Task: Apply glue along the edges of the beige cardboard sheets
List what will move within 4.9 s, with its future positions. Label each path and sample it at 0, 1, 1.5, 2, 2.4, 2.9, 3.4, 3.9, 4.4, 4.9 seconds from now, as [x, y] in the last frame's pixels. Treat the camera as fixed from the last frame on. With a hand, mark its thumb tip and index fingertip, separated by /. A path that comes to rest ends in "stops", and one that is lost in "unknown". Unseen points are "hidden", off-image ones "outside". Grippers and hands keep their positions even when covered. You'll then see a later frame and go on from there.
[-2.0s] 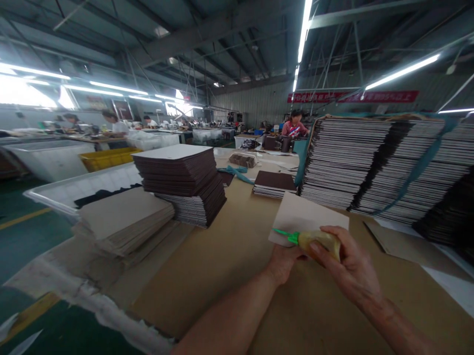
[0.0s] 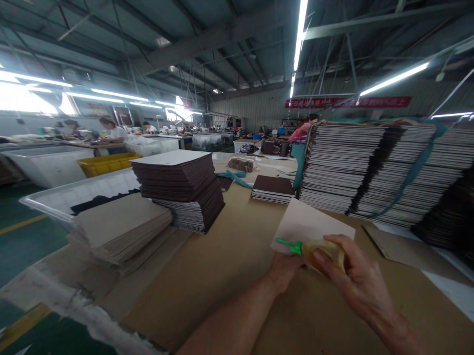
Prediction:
glue bottle with green nozzle: [321, 253] [323, 250] [319, 257] [319, 258] [318, 258] [320, 258] [324, 252] [326, 248] [332, 236] [334, 237]
beige cardboard sheet: [313, 231] [316, 231] [316, 231] [316, 232] [316, 233] [316, 232] [317, 232] [315, 232] [311, 242] [311, 241]
right hand: [319, 251]/[323, 243] [320, 255]/[324, 243] [320, 258]/[323, 247] [317, 262]/[319, 252] [317, 262]/[319, 252] [317, 262]/[319, 254] [322, 255]/[325, 245] [326, 246]/[330, 237] [328, 240]/[334, 229] [331, 239]/[335, 229]

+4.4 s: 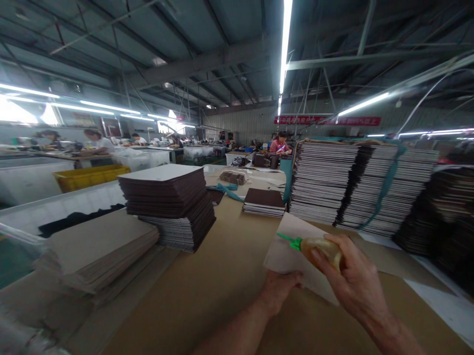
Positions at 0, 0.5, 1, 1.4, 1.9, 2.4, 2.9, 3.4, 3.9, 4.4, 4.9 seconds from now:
glue bottle with green nozzle: [319, 250] [321, 251] [333, 234] [333, 232] [331, 235] [337, 235] [343, 238] [352, 243] [360, 248] [375, 254] [393, 267]
left hand: [303, 276]/[301, 265] [303, 276]/[302, 267] [303, 277]/[301, 267] [302, 278]/[303, 270] [302, 277]/[301, 268] [304, 276]/[301, 270] [304, 277]/[303, 270] [307, 277]/[303, 268] [306, 278]/[303, 273] [305, 278]/[302, 276] [305, 276]/[301, 271]
right hand: [315, 254]/[321, 243] [319, 253]/[322, 243] [330, 233]/[338, 225] [328, 234]/[336, 225] [329, 234]/[335, 227] [339, 236]/[346, 229] [340, 237]/[346, 231] [348, 240]/[354, 234] [358, 246]/[367, 241] [371, 252]/[379, 249] [387, 264]/[397, 263]

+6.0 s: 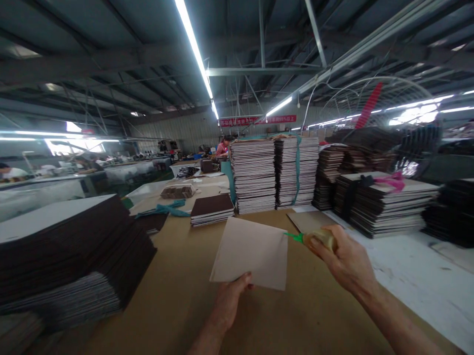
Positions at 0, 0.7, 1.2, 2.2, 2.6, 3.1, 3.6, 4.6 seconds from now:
glue bottle with green nozzle: [318, 239] [307, 236] [304, 234] [319, 233] [318, 240] [319, 237] [316, 236] [323, 242]
right hand: [313, 238]/[321, 236] [304, 235]/[310, 231] [300, 234]/[308, 229] [314, 236]/[323, 231] [313, 238]/[321, 234] [314, 237]/[322, 231] [313, 236]/[320, 230] [322, 241]/[328, 236]

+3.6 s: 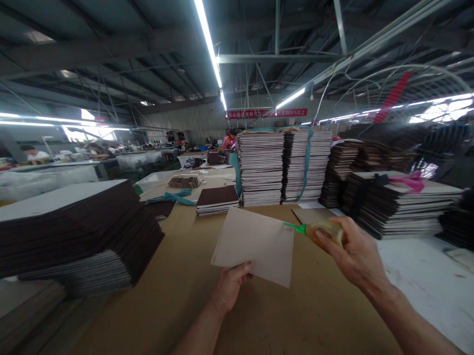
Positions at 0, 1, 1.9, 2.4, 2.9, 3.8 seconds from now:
glue bottle with green nozzle: [323, 232] [331, 238] [323, 247] [323, 252] [325, 268] [321, 266]
right hand: [321, 232]/[328, 226] [329, 237]/[336, 232] [320, 249]/[326, 242] [318, 252]/[325, 244] [319, 262]/[324, 254] [317, 270]/[324, 260]

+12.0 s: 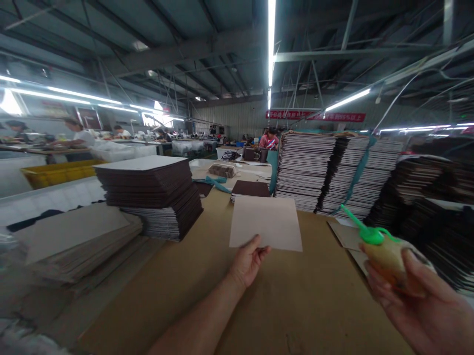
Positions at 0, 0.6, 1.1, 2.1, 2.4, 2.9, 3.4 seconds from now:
glue bottle with green nozzle: [389, 258] [294, 243] [283, 243] [284, 251] [284, 253] [283, 258] [285, 257]
beige cardboard sheet: [266, 223] [275, 228] [277, 225] [280, 230] stops
left hand: [261, 237]/[259, 237] [271, 248]/[274, 244] [274, 251]/[274, 241] [280, 255]/[278, 248] stops
right hand: [397, 252]/[384, 244] [292, 243]/[296, 232] [280, 243]/[286, 232] [279, 254]/[285, 242] [280, 256]/[285, 245] [282, 259]/[284, 248] [284, 256]/[289, 244]

